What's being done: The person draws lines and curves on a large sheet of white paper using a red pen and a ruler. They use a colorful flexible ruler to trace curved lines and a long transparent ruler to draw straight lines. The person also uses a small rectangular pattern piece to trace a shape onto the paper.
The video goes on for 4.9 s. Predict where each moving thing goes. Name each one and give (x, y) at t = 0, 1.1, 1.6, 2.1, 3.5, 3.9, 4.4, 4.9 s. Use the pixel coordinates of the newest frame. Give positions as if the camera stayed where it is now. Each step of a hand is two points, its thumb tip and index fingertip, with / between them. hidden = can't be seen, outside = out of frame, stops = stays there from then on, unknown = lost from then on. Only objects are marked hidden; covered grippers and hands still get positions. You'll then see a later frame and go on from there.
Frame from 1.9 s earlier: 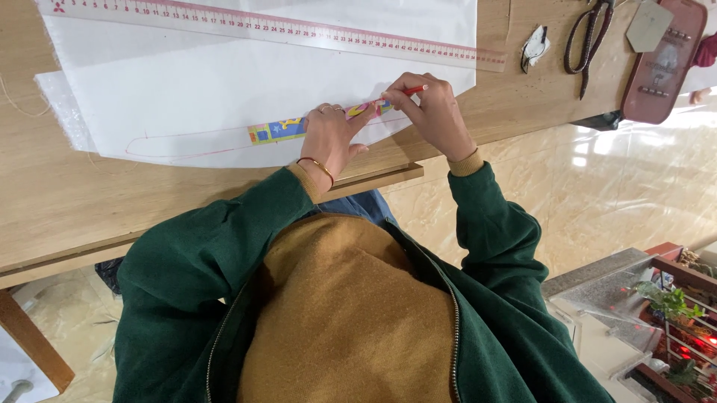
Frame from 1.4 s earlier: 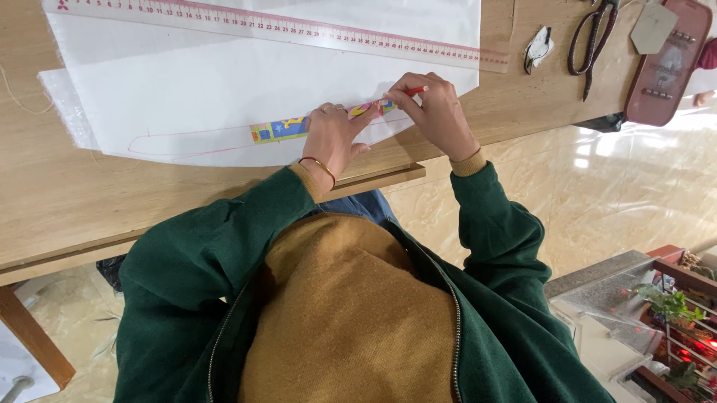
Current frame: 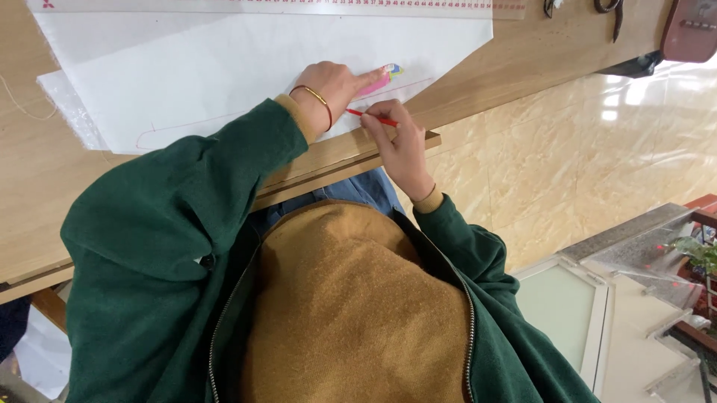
red pen: (372, 118) (437, 73) (390, 110) hidden hidden (363, 36) (388, 28) (465, 51)
colorful flexible ruler: (370, 85) (368, 84) (368, 85) (328, 93) outside stops
long transparent ruler: (280, 4) (280, 4) (280, 4) (280, 4) (242, 14) (257, 104) (239, 85) (250, 81)
left hand: (330, 91)/(386, 71) (331, 91)/(382, 71) (329, 94)/(383, 70) (302, 129)/(302, 99) (147, 163)/(102, 156) (154, 181)/(100, 156) (130, 154)/(81, 124) (127, 153)/(95, 128)
right hand: (367, 115)/(368, 118) (435, 65)/(434, 72) (388, 109)/(382, 108) (398, 114)/(381, 99) (344, 25)/(344, 13) (320, 75)/(315, 69) (322, 57)/(324, 35) (416, 34)/(418, 23)

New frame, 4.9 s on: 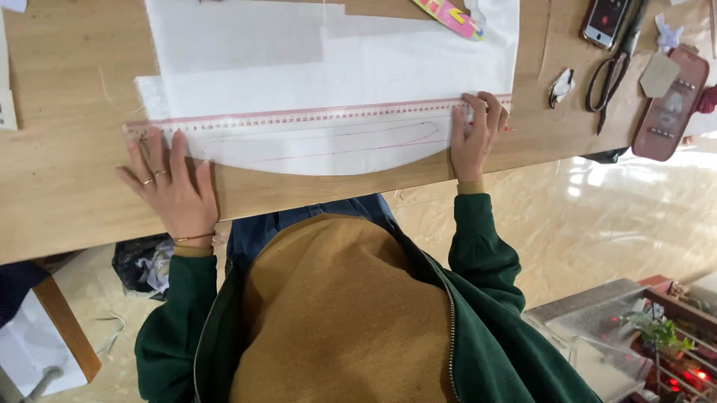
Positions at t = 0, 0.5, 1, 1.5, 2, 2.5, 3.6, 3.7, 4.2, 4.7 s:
red pen: (497, 127) (496, 125) (493, 127) (500, 127) (499, 126) hidden (207, 171) (207, 169) (373, 144) (401, 154)
left hand: (203, 159)/(181, 134) (207, 161)/(178, 135) (204, 161)/(179, 137) (209, 160)/(180, 136) (207, 159)/(180, 136) (191, 141)/(186, 139) (249, 117)/(301, 122) (248, 119)/(302, 122) (299, 126)/(265, 131) (391, 119)/(396, 123)
right hand: (460, 107)/(463, 99) (453, 111)/(461, 103) (452, 110)/(458, 102) (457, 110)/(463, 101) (455, 108)/(463, 99) (469, 119)/(459, 104) (210, 183)/(199, 177) (210, 182)/(200, 175) (379, 155)/(374, 148) (401, 157)/(392, 152)

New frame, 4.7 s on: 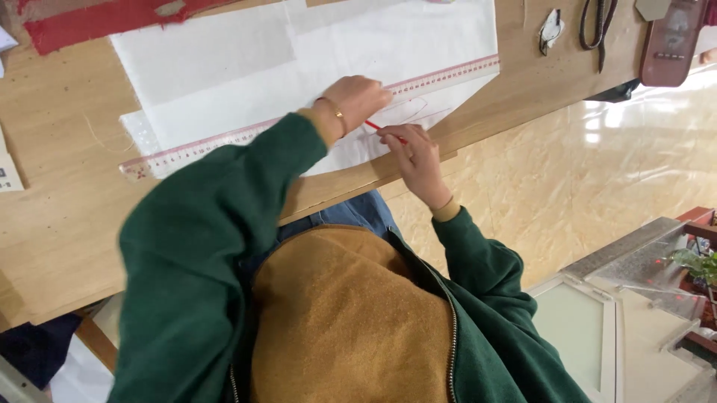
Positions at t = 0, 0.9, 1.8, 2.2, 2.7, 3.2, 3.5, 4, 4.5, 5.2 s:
red pen: (385, 132) hidden outside outside outside (355, 79) (341, 71) (320, 57) (300, 45) (309, 41)
long transparent ruler: (316, 119) (313, 117) (363, 22) (360, 11) (331, 1) (307, 23) stops
grey cardboard pattern piece: hidden hidden outside outside outside (275, 124) (317, 148) (238, 119) stops
left hand: (374, 100)/(380, 102) (375, 99)/(389, 97) outside outside outside (235, 150)/(236, 152) (286, 137)/(295, 149) (292, 177)/(290, 171) (279, 172)/(250, 149) (283, 169)/(248, 148)
right hand: (386, 135)/(376, 132) (498, 56)/(486, 67) (421, 18)/(422, 10) (394, 11)/(402, 8) outside (325, 93)/(303, 32) (301, 119)/(277, 119) (264, 106)/(267, 107) (267, 103)/(268, 105) (272, 109)/(266, 95)

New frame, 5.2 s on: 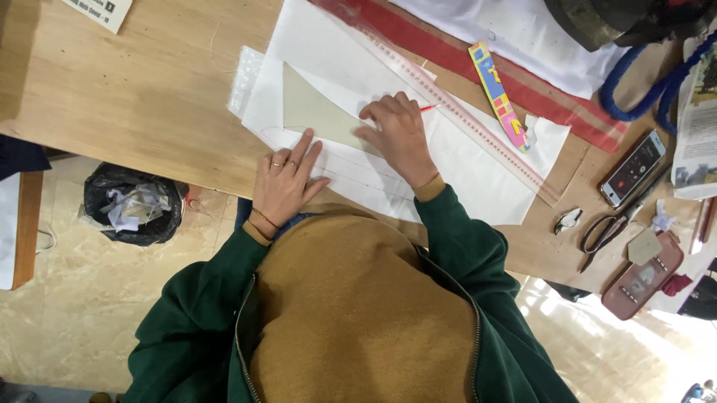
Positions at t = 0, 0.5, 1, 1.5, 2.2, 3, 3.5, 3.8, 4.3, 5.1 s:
red pen: (423, 109) (419, 117) (418, 118) (418, 120) (458, 145) (455, 147) (432, 130) (414, 116) (418, 141) (323, 73)
left hand: (331, 177)/(319, 142) (331, 178)/(319, 144) (330, 177)/(319, 145) (329, 176)/(318, 142) (333, 174)/(320, 140) (354, 139)/(333, 122) (354, 133)/(321, 107) (356, 133)/(322, 105) stops
right hand: (358, 130)/(362, 117) (359, 145)/(358, 122) (360, 146)/(359, 121) (360, 144)/(358, 119) (395, 158)/(402, 136) (400, 154)/(399, 139) (427, 99)/(404, 85) (423, 116)/(406, 98) (444, 102)/(406, 110) (327, 75)/(315, 66)

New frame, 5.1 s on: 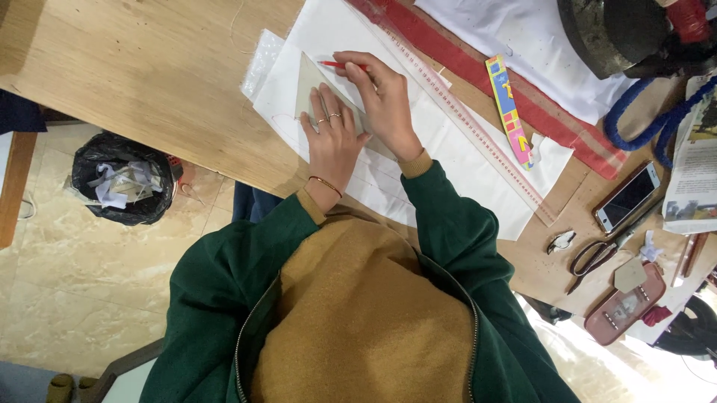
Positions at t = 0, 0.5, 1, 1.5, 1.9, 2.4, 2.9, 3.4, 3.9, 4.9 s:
red pen: (345, 65) (424, 60) (391, 80) (384, 76) (381, 77) (378, 80) (387, 75) (375, 82) stops
right hand: (349, 67)/(337, 57) (441, 59)/(426, 49) (405, 71)/(385, 69) (403, 74)/(384, 70) (399, 77)/(381, 71) (396, 81)/(379, 74) (405, 78)/(388, 68) (393, 83)/(378, 73) (390, 85)/(375, 76) (392, 88)/(378, 79)

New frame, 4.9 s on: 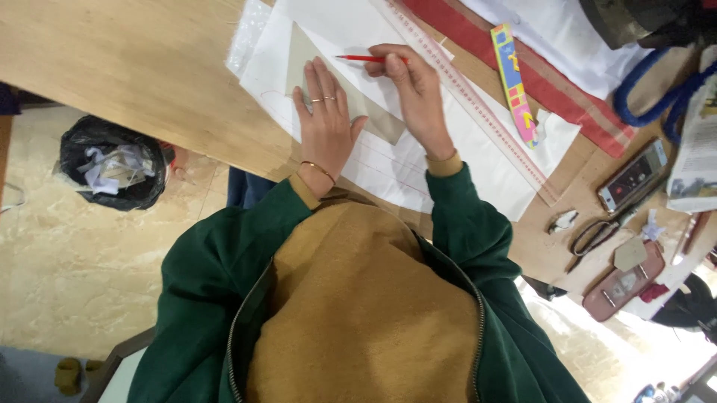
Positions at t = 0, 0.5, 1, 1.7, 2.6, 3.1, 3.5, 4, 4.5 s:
red pen: (371, 58) (401, 66) (394, 64) (335, 38) (427, 129) (309, 79) (284, 81) (285, 66) (335, 1)
grey cardboard pattern piece: (337, 91) (329, 85) (331, 85) (334, 87) (338, 95) (326, 86) (308, 45) (314, 79) (339, 96)
left hand: (368, 112)/(329, 69) (370, 122)/(334, 72) (376, 118)/(334, 73) (371, 115)/(330, 72) (368, 120)/(332, 75) (366, 118)/(343, 78) (366, 114)/(343, 81) (375, 116)/(348, 77) (371, 118)/(334, 73)
right hand: (389, 59)/(374, 50) (412, 61)/(393, 53) (405, 64)/(387, 50) (342, 43)/(328, 27) (428, 134)/(420, 128) (313, 64)/(302, 72) (276, 72)/(282, 86) (276, 55)/(285, 68) outside

